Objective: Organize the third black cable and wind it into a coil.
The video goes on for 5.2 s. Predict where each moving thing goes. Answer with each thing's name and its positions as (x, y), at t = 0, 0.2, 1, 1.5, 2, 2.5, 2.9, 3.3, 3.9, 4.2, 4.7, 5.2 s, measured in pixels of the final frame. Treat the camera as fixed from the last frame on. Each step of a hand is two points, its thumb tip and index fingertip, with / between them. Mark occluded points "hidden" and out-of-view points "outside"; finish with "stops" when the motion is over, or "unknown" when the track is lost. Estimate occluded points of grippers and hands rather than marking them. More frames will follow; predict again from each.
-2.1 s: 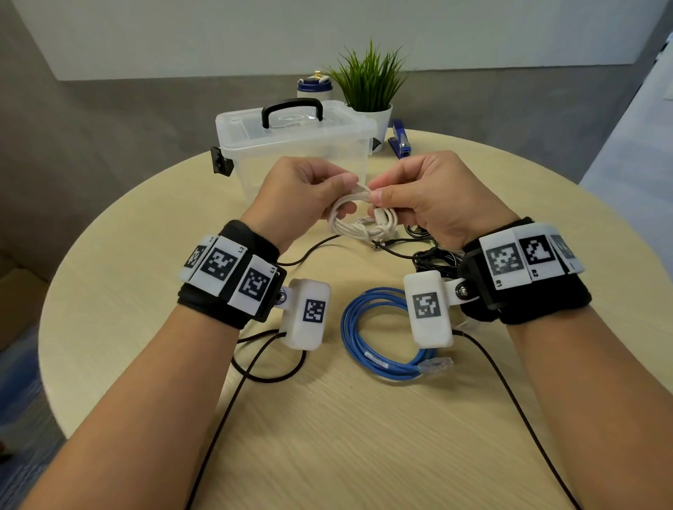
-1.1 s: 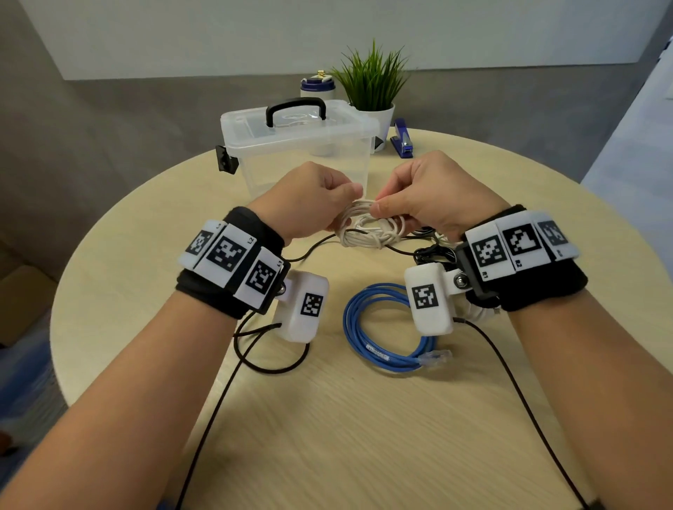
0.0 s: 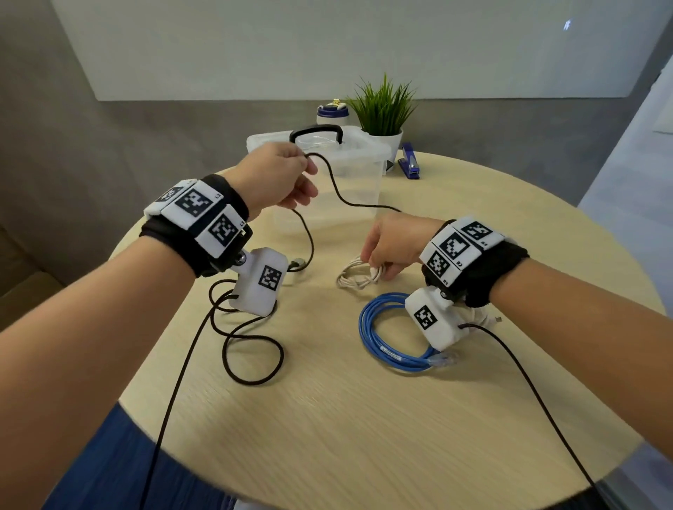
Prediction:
black USB cable: (294, 258) (311, 248) (327, 232) (323, 232) (346, 238) (376, 210) (368, 194) (408, 159) (360, 211) (396, 169) (382, 196) (404, 167)
left hand: (300, 159)/(316, 171) (295, 135)/(312, 143) (359, 153)/(351, 133) (348, 167)/(354, 188) (383, 200)/(372, 217) (375, 223)/(378, 233) (357, 190)/(359, 196) (366, 214)/(360, 217) (362, 155)/(353, 169) (361, 202)/(363, 213) (371, 196)/(371, 206) (360, 210)/(356, 224)
right hand: (373, 266)/(362, 262) (377, 216)/(373, 218) (386, 145)/(379, 158) (400, 90)/(393, 120) (379, 154)/(368, 166) (419, 93)/(392, 115) (380, 177)/(384, 211) (435, 83)/(407, 102) (379, 162)/(370, 196) (409, 117)/(414, 149) (386, 151)/(377, 166) (405, 116)/(414, 147)

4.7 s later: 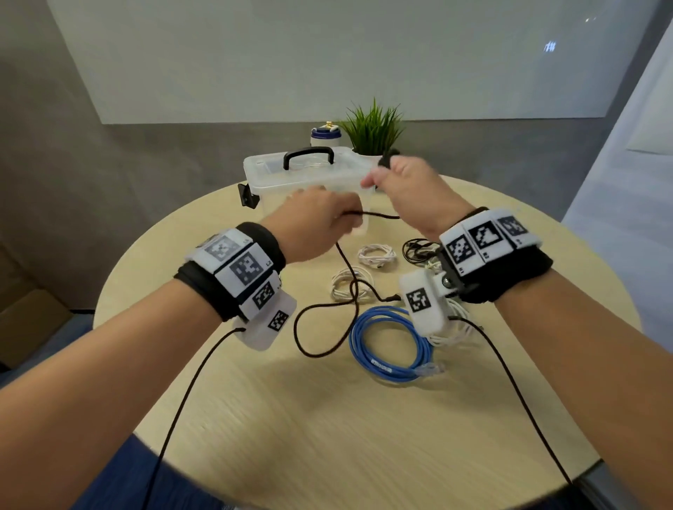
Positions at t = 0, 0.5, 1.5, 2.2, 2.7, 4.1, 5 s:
black USB cable: (363, 215) (381, 189) (381, 181) (390, 172) (386, 185) (372, 196) (393, 193)
left hand: (357, 214)/(358, 222) (348, 227)/(345, 239) (370, 214)/(363, 226) (364, 190)/(375, 200) (370, 166)/(378, 195) (376, 180)/(384, 196) (366, 225)/(375, 229)
right hand: (371, 172)/(363, 186) (386, 142)/(394, 169) (389, 128)/(403, 157) (378, 166)/(383, 186) (388, 128)/(395, 164) (379, 168)/(375, 189) (395, 141)/(387, 165)

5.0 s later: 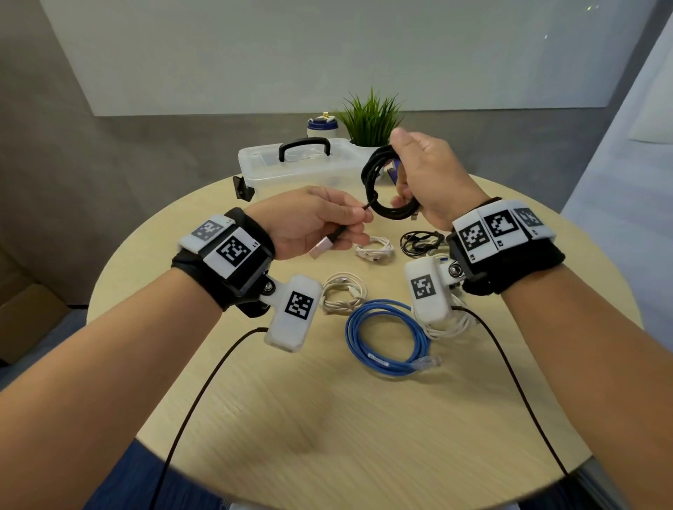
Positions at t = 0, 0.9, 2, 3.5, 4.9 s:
black USB cable: (389, 184) (402, 182) (379, 181) (352, 194) (352, 186)
left hand: (361, 217)/(370, 221) (370, 212)/(377, 237) (357, 193)/(371, 195) (337, 156)/(349, 184) (368, 193)/(348, 186)
right hand: (391, 130)/(383, 155) (409, 109)/(419, 157) (382, 142)/(379, 157) (346, 194)/(346, 192) (367, 181)/(364, 184)

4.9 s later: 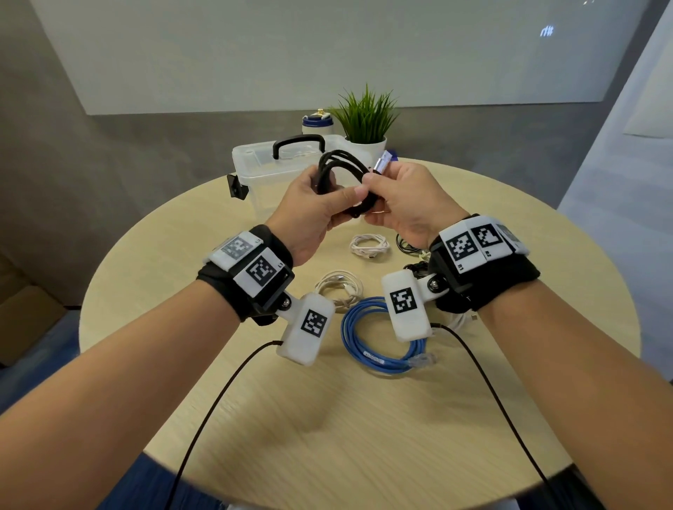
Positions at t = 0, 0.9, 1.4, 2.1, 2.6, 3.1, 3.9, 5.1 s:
black USB cable: (346, 183) (356, 211) (356, 213) (349, 221) (343, 225) (354, 224) (356, 229) (351, 217)
left hand: (363, 190)/(342, 183) (316, 187)/(329, 190) (342, 204)/(341, 210) (333, 196)/(343, 205) (311, 191)/(319, 186) (338, 211)/(338, 210) (345, 207)/(338, 207) (343, 190)/(339, 196)
right hand: (362, 177)/(358, 181) (363, 190)/(363, 203) (368, 192)/(368, 205) (355, 199)/(356, 209) (347, 217)/(347, 226) (357, 202)/(352, 205) (359, 202)/(350, 198) (345, 180)/(341, 180)

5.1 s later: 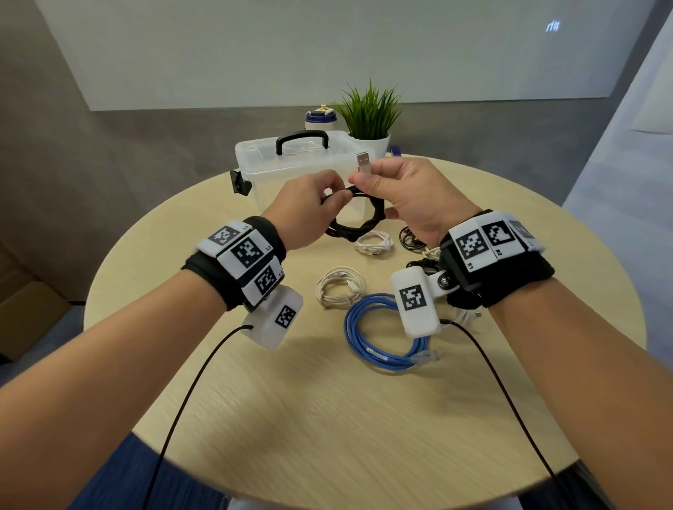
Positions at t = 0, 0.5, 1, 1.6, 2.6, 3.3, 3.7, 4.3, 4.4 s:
black USB cable: (354, 212) (349, 211) (367, 214) (365, 212) (354, 209) (363, 216) (358, 237) (342, 233) (340, 237)
left hand: (346, 186)/(343, 192) (341, 189)/(338, 197) (350, 183)/(352, 185) (348, 181)/(345, 182) (340, 167)/(337, 179) (361, 205)/(354, 191) (342, 221)/(350, 212) (297, 190)/(300, 190) (295, 181)/(296, 186)
right hand: (349, 176)/(345, 176) (357, 170)/(348, 168) (372, 171)/(370, 182) (366, 183)/(355, 181) (352, 189)/(345, 182) (358, 205)/(360, 203) (369, 242)/(364, 232) (354, 236)/(351, 234) (355, 235)/(350, 234)

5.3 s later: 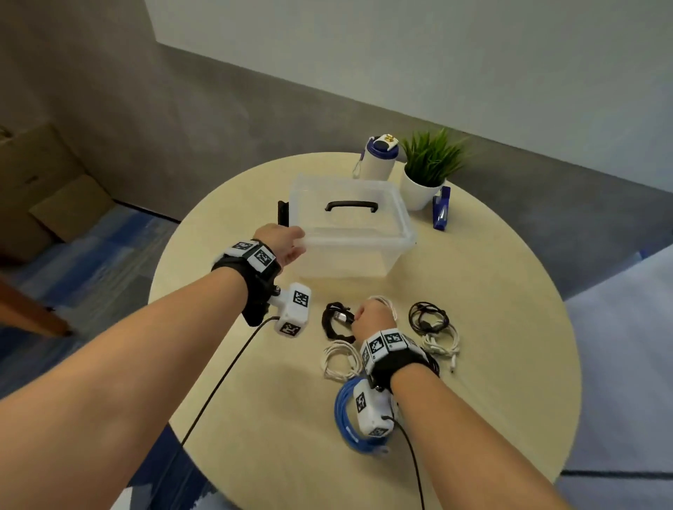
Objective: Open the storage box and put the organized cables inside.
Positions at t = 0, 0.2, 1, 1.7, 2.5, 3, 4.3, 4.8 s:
white coiled cable: (341, 361) (341, 361) (341, 361) (341, 361) (341, 361) (341, 361) (341, 361) (413, 312)
black USB cable: (338, 321) (339, 322) (339, 322) (339, 322) (339, 322) (339, 322) (355, 332) (384, 307)
clear box lid with black handle: (350, 211) (350, 211) (335, 237) (335, 230) (288, 292) (255, 361) (250, 345) (250, 345)
small white coiled cable: (383, 306) (383, 306) (383, 306) (383, 306) (383, 306) (383, 306) (386, 338) (416, 291)
left hand: (302, 233)/(297, 235) (289, 238)/(286, 241) (272, 237)/(269, 242) (282, 213)/(272, 229) (230, 268)/(215, 275) (206, 326)/(193, 333) (349, 340)/(348, 341) (384, 307)/(384, 306)
right hand: (360, 320)/(359, 319) (397, 284)/(406, 281) (388, 267)/(387, 277) (392, 270)/(392, 275) (344, 329)/(356, 335) (303, 395)/(317, 408) (386, 357)/(383, 350) (432, 298)/(428, 294)

